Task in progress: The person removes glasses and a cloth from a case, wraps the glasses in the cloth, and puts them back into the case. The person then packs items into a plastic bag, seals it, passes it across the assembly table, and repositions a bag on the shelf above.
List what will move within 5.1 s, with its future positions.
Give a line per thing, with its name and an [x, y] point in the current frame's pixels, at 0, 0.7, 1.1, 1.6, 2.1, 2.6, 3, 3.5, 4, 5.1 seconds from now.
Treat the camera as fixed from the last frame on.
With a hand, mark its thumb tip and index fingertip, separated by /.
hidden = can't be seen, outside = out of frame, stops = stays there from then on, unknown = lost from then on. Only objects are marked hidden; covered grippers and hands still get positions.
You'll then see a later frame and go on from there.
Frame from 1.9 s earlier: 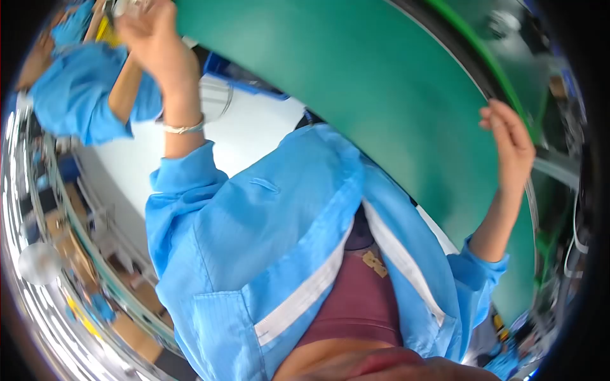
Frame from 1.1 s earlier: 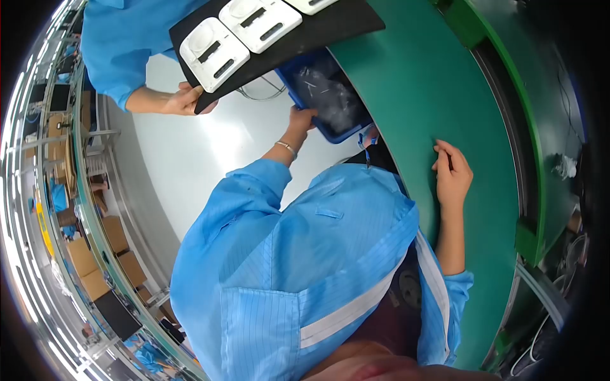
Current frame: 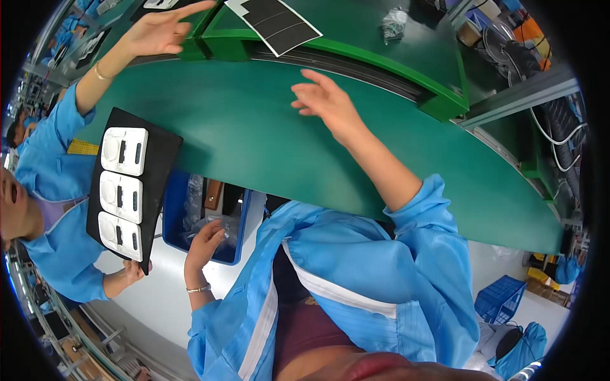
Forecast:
black smartphone: [233, 200] [233, 200] [233, 200] [230, 192] [204, 210] [169, 236] [274, 167] [308, 133] [217, 213] [224, 198]
brown leather glasses case: [213, 194] [213, 194] [213, 194] [213, 194] [213, 194] [213, 194] [213, 194] [213, 194] [213, 194] [175, 196]
small clear plastic bag with white item: [394, 25] [394, 25] [394, 25] [394, 25] [394, 25] [394, 25] [386, 24] [381, 28] [375, 32] [375, 32]
left hand: [222, 232]/[221, 221] [186, 211]/[186, 206] [203, 201]/[200, 194] [214, 203]/[212, 198] [216, 197]/[214, 193] [159, 237]/[161, 231] [252, 162]/[252, 156] [294, 124]/[297, 124] [196, 207]/[202, 204] [184, 194]/[164, 189]
right hand: [303, 92]/[301, 75] [265, 143]/[254, 135] [243, 180]/[232, 172] [243, 179]/[233, 174] [250, 184]/[241, 178] [377, 65]/[371, 52] [388, 15]/[391, 15] [393, 26]/[396, 29] [386, 33]/[382, 23] [278, 169]/[271, 167]

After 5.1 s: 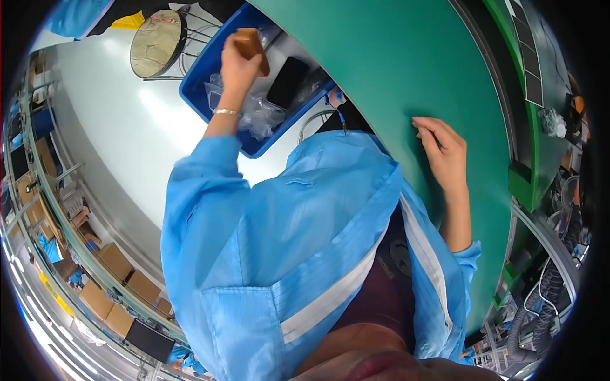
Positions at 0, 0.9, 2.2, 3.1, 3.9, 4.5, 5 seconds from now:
brown leather glasses case: [252, 51] [458, 155] [403, 55] hidden hidden hidden [380, 26]
pink cleaning cloth: hidden hidden [474, 199] [347, 140] [339, 149] [348, 140] [351, 144]
left hand: [260, 55]/[234, 35] [436, 142]/[470, 142] [404, 79]/[428, 48] [325, 109]/[323, 86] [303, 147]/[303, 141] [346, 111]/[348, 98] [322, 136]/[326, 127]
right hand: [423, 130]/[418, 120] [463, 166]/[474, 155] [475, 218]/[474, 209] [368, 166]/[368, 163] [376, 167]/[374, 157] [367, 141]/[370, 122] [371, 149]/[374, 138]

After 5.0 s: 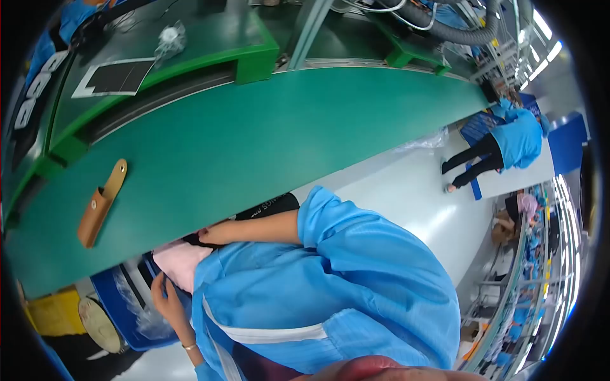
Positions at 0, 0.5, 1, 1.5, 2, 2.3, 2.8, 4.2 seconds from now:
thin-framed eyeglasses: hidden hidden hidden hidden hidden hidden [168, 362] [182, 261]
right hand: [200, 241]/[195, 233] [203, 251]/[195, 245] [197, 283]/[163, 279] [299, 322]/[217, 322] [313, 337]/[233, 339] [274, 331]/[218, 327] [225, 310]/[205, 305] [181, 233]/[179, 230]

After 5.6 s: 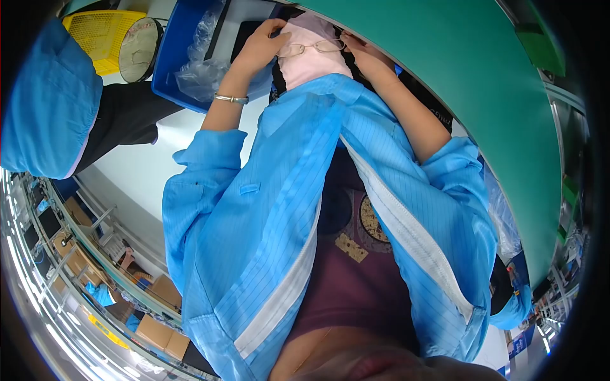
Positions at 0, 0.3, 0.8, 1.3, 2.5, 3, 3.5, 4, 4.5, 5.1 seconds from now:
pink cleaning cloth: [311, 52] [317, 62] [327, 59] [306, 54] [302, 52] [314, 47] [317, 42] [294, 33] [281, 35] [300, 21]
thin-framed eyeglasses: [311, 47] [319, 47] [323, 51] [288, 40] hidden [316, 44] [310, 46] [294, 29] [285, 22] [302, 24]
left hand: [285, 34]/[282, 25] [302, 59]/[303, 54] [313, 70]/[327, 62] [288, 42]/[299, 33] [295, 37]/[297, 26] [300, 45]/[306, 29] [305, 53]/[302, 41] [296, 37]/[292, 22] [265, 33]/[266, 14] [289, 40]/[286, 25]
right hand: [341, 35]/[343, 34] [339, 41]/[339, 37] [332, 33]/[331, 27] [325, 18]/[328, 11] [322, 45]/[321, 36] [325, 46]/[316, 33] [328, 43]/[323, 46] [320, 29]/[313, 29] [310, 27]/[308, 14] [333, 42]/[331, 33]

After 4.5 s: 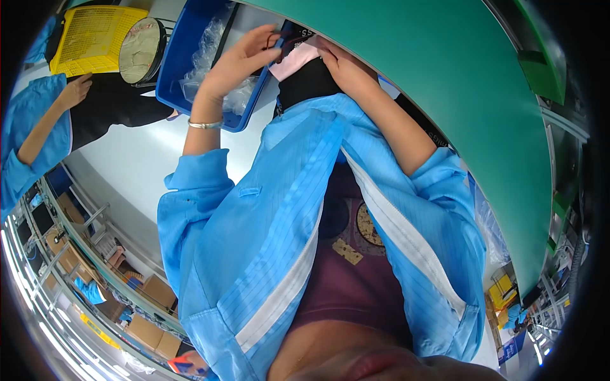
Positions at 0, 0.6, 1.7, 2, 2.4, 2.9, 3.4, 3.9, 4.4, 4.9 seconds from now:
brown leather glasses case: hidden hidden outside outside outside outside outside [185, 8] [166, 51] [140, 48]
pink cleaning cloth: [295, 59] [315, 46] outside outside outside outside outside hidden hidden hidden
thin-framed eyeglasses: [297, 42] [313, 45] outside outside outside hidden hidden hidden hidden hidden
left hand: [279, 54]/[279, 32] [300, 61]/[298, 45] outside outside outside outside outside [259, 37]/[220, 4] [209, 62]/[186, 49] [219, 62]/[182, 29]
right hand: [322, 49]/[320, 35] [343, 66]/[341, 56] outside outside outside outside outside [305, 14]/[252, 11] [322, 14]/[294, 7] [246, 30]/[210, 23]

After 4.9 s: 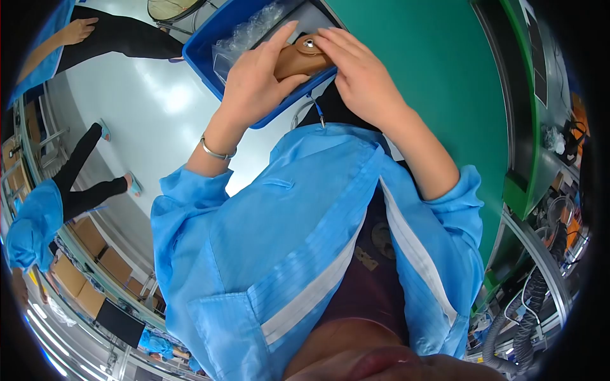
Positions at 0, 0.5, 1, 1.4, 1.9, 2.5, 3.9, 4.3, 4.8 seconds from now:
brown leather glasses case: [304, 57] [278, 77] [277, 39] [293, 26] [326, 35] [326, 35] hidden hidden hidden
small clear plastic bag with white item: [555, 140] [555, 140] [555, 140] [555, 140] [555, 140] [555, 140] [555, 140] [553, 144] [535, 127]
left hand: [300, 77]/[293, 23] [299, 80]/[297, 18] [285, 50]/[278, 22] [305, 54]/[299, 35] [309, 66]/[310, 35] unknown
right hand: [346, 69]/[324, 42] [339, 66]/[309, 40] [366, 68]/[345, 48] [393, 98]/[380, 81] [396, 102]/[391, 87] [474, 168]/[475, 155] [465, 216]/[469, 207] [469, 211]/[472, 201] [470, 210]/[475, 200]

